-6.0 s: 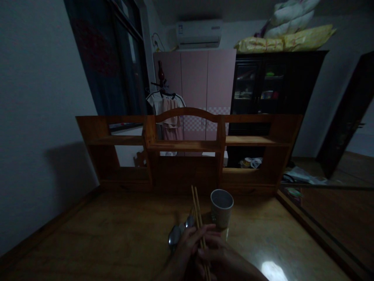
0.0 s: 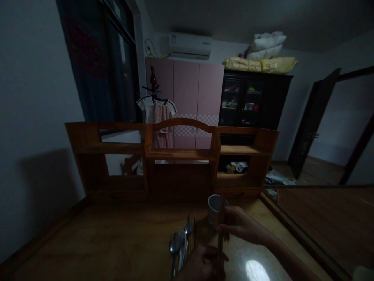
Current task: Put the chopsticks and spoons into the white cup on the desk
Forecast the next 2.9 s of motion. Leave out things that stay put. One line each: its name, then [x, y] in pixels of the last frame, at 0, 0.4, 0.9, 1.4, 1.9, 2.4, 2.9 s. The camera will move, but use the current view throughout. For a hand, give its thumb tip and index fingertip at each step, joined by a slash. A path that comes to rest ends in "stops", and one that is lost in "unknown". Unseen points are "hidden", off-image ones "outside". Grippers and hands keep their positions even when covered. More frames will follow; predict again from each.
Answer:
pair of wooden chopsticks: [221, 233] [224, 218] [222, 181] [218, 192] stops
left hand: [223, 261]/[230, 264] [224, 259]/[225, 248] [219, 246]/[225, 257] [220, 249]/[226, 263] [220, 248]/[225, 263] [221, 250]/[224, 265] [221, 252]/[225, 265]
right hand: [220, 232]/[220, 228] [227, 207]/[226, 205] [222, 176]/[223, 176] [216, 190]/[216, 188] [215, 192]/[216, 192] stops

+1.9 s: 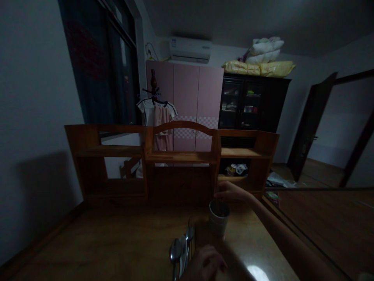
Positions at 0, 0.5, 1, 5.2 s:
left hand: [223, 256]/[228, 271] [224, 258]/[227, 273] [224, 259]/[228, 273] [200, 217]/[201, 217]
right hand: [217, 196]/[218, 197] [216, 196]/[218, 198] [217, 196]/[218, 197] [211, 243]/[208, 248]

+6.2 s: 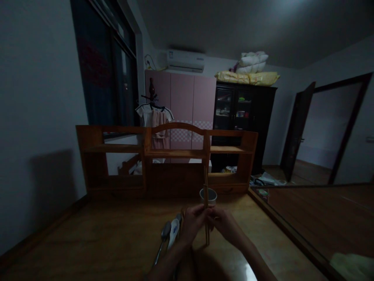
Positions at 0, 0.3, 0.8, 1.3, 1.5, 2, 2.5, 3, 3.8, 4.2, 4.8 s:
left hand: [212, 209]/[214, 206] [208, 212]/[213, 208] [213, 217]/[217, 215] [212, 217]/[217, 221] [212, 219]/[217, 223] [213, 222]/[217, 221] [212, 222]/[216, 220] [213, 222]/[217, 222] [200, 209]/[212, 216] [214, 226]/[213, 215] [213, 225]/[216, 229]
right hand: [208, 217]/[205, 219] [206, 216]/[209, 229] [217, 216]/[221, 219] [208, 197]/[207, 198] [208, 196]/[208, 199] [209, 195]/[209, 197] [208, 195]/[209, 197] [208, 195]/[208, 197] stops

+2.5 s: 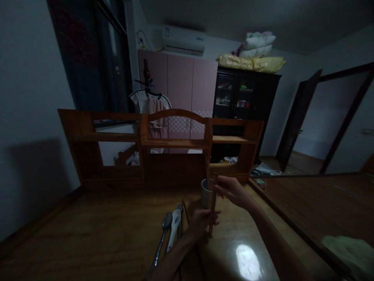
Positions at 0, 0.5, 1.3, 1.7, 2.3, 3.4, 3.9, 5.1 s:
left hand: [217, 214]/[219, 212] [218, 214]/[220, 213] [204, 201]/[216, 207] [219, 218]/[217, 207] [217, 216]/[219, 220] [217, 215]/[218, 217] [216, 209]/[215, 214] [215, 212]/[215, 219]

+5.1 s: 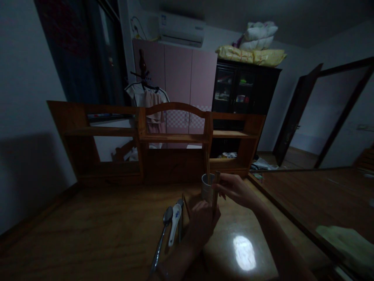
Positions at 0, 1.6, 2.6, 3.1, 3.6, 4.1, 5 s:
pair of wooden chopsticks: [215, 200] [216, 184] [215, 169] stops
left hand: [217, 206]/[216, 213] [200, 201]/[201, 207] stops
right hand: [215, 186]/[214, 188] [218, 163]/[218, 167] [214, 155]/[217, 160] [214, 156]/[217, 161] [213, 160]/[215, 164] [212, 167]/[212, 168] [213, 168]/[212, 168]

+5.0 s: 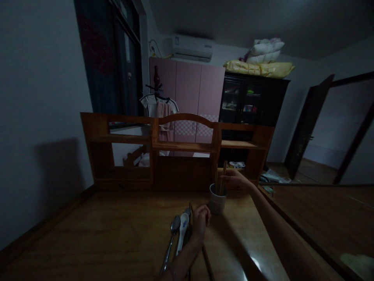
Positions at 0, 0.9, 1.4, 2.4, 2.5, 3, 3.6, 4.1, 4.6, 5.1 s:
pair of wooden chopsticks: hidden hidden hidden [195, 227] [195, 227] [196, 232] [195, 234] [199, 238] [201, 242] [229, 220]
left hand: [208, 213]/[209, 217] [207, 212]/[210, 216] [208, 211]/[209, 216] [169, 196]/[169, 203] [171, 198]/[171, 203] [168, 196]/[168, 204] [168, 197]/[168, 205] [168, 197]/[168, 205] [168, 197]/[168, 205] [172, 195]/[173, 204]

